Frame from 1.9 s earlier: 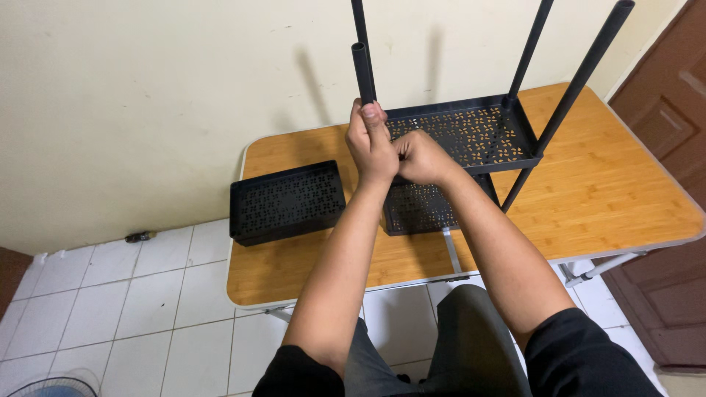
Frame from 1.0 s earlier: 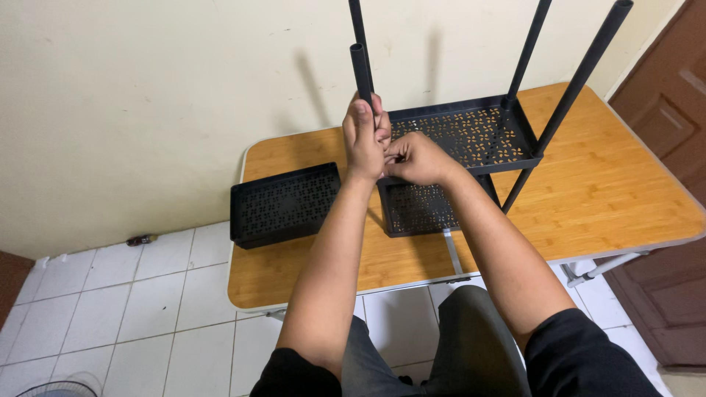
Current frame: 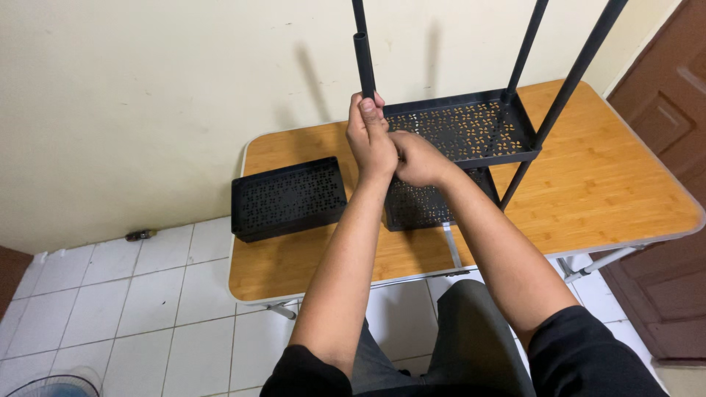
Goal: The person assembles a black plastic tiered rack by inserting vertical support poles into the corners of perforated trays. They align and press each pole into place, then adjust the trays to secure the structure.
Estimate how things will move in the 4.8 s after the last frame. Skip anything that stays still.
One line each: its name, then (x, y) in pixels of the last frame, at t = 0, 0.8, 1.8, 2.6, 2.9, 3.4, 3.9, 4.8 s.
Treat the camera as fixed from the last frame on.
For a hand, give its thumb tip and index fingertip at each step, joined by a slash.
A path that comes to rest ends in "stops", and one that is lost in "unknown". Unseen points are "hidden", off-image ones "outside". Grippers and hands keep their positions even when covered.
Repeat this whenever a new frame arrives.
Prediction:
left hand: (363, 97)/(384, 107) (370, 90)/(372, 123) (387, 94)/(385, 114) (391, 91)/(381, 119) (388, 103)/(388, 124) (397, 105)/(385, 131) (383, 113)/(371, 113) (385, 111)/(385, 101)

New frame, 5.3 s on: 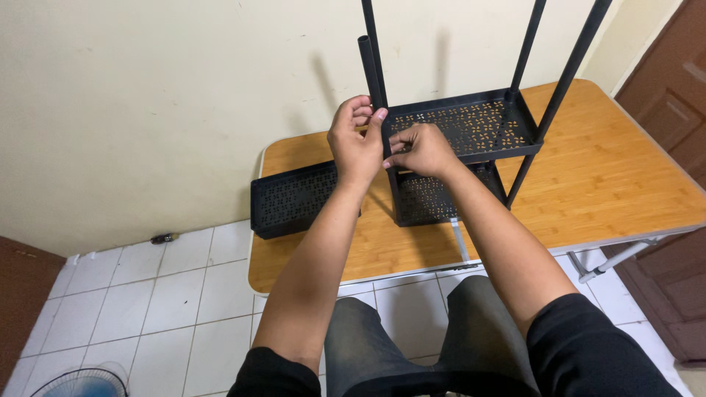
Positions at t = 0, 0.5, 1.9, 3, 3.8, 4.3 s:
black support pole: (376, 98) (378, 100) (367, 123) (325, 152) (291, 187) (306, 201)
left hand: (384, 112)/(369, 101) (382, 112)/(371, 99) (312, 122)/(302, 119) (265, 167)/(251, 172) (230, 200)/(230, 210) (260, 209)/(253, 210)
right hand: (386, 165)/(394, 149) (388, 164)/(392, 151) (428, 125)/(426, 116) (395, 131)/(398, 134) (345, 160)/(345, 171) (350, 193)/(354, 194)

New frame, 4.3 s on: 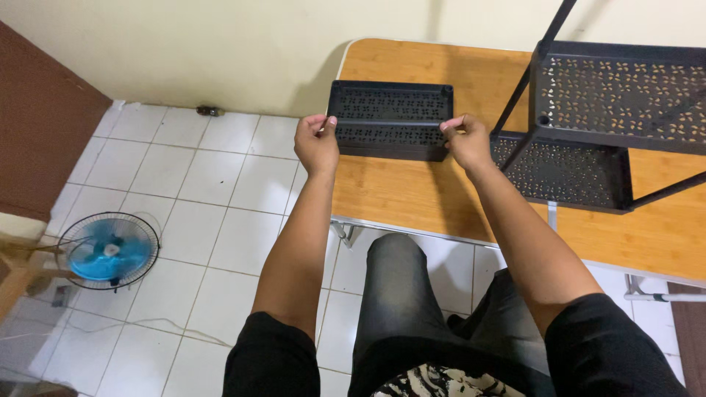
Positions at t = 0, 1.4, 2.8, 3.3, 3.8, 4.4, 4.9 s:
black support pole: (388, 124) (383, 138) hidden hidden hidden hidden hidden
black tiered plastic rack: (612, 106) (612, 106) (612, 106) (613, 90) (582, 83) (574, 89) (566, 89)
black support pole: (557, 22) (557, 22) (557, 22) outside outside (542, 9) (547, 25)
left hand: (333, 119)/(324, 119) (334, 129)/(334, 129) (433, 98)/(437, 64) (480, 101)/(507, 75) (494, 73)/(492, 39) (503, 102)/(509, 81) (510, 115)/(500, 90)
right hand: (442, 125)/(446, 129) (428, 132)/(445, 142) (508, 97)/(553, 59) (515, 117)/(521, 81) (527, 149)/(513, 122) (545, 120)/(537, 111) (543, 110)/(541, 108)

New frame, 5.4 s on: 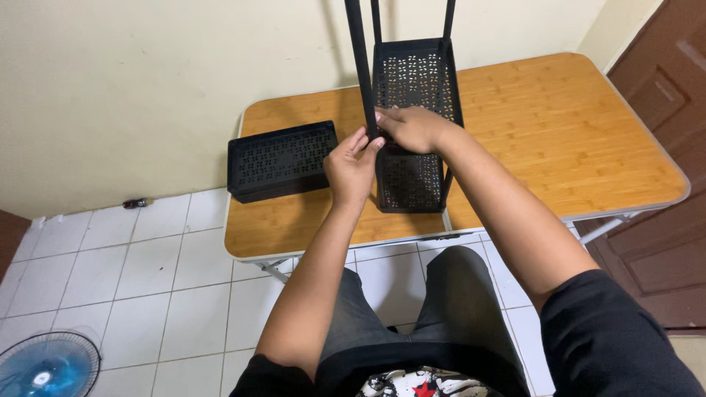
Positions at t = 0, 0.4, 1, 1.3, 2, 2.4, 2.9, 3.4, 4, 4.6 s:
left hand: (382, 141)/(366, 124) (383, 142)/(371, 131) (395, 74)/(378, 89) (399, 69)/(374, 92) (398, 76)/(377, 93) (389, 70)/(383, 103) (401, 81)/(382, 116) (402, 93)/(382, 116) (369, 87)/(376, 93) (393, 88)/(375, 110)
right hand: (374, 116)/(371, 107) (384, 133)/(374, 115) (387, 141)/(378, 137) (385, 144)/(377, 144) (384, 145)/(377, 144) (387, 146)/(382, 146) (385, 149)/(384, 149) (383, 148)/(381, 147) (387, 143)/(378, 144) (386, 148)/(384, 149)

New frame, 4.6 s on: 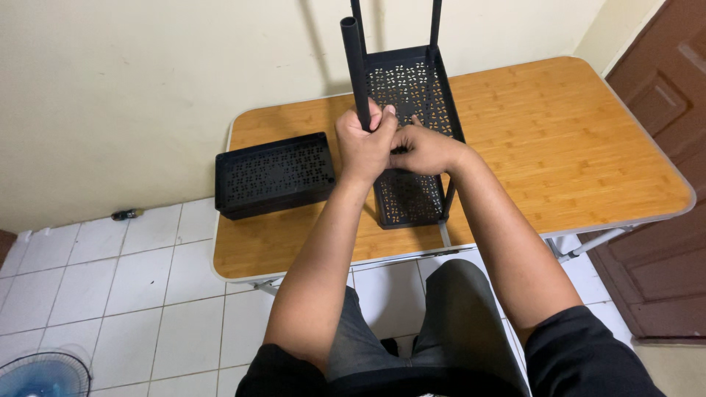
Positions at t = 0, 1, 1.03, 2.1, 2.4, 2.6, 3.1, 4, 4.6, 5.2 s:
left hand: (393, 108)/(374, 130) (380, 96)/(380, 100) (379, 95)/(381, 99) (395, 104)/(368, 112) (393, 100)/(371, 113) (395, 101)/(372, 115) (395, 108)/(369, 115) (379, 86)/(386, 80) (400, 86)/(383, 98) (397, 98)/(372, 107)
right hand: (384, 165)/(382, 165) (385, 169)/(375, 160) (386, 168)/(375, 160) (384, 165)/(376, 158) (385, 151)/(382, 147) (384, 153)/(380, 151) (381, 156)/(375, 156) (386, 154)/(376, 147) (384, 150)/(383, 151) (378, 155)/(379, 146)

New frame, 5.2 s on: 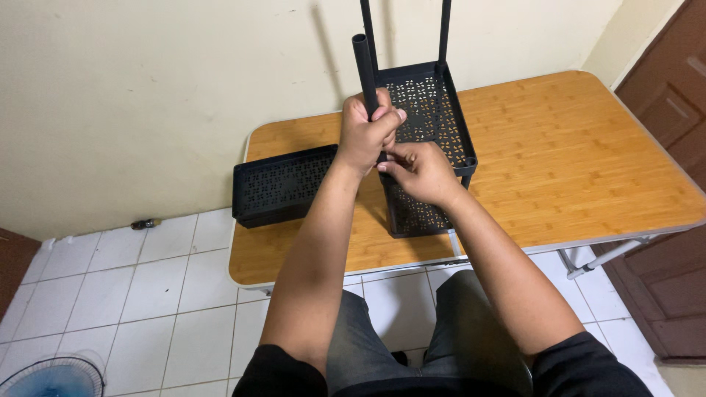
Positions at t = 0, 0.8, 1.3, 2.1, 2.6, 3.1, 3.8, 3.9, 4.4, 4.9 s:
left hand: (401, 112)/(377, 122) (408, 97)/(385, 119) (405, 108)/(378, 121) (404, 101)/(383, 117) (397, 92)/(390, 105) (406, 98)/(382, 121) (404, 100)/(383, 118) (400, 97)/(385, 116) (398, 87)/(382, 116) (404, 106)/(380, 121)
right hand: (383, 168)/(383, 159) (396, 167)/(390, 168) (381, 169)/(387, 156) (389, 169)/(387, 157) (395, 164)/(400, 165) (388, 173)/(383, 170) (387, 172)/(381, 163) (386, 172)/(381, 168) (394, 167)/(392, 169) (386, 173)/(382, 167)

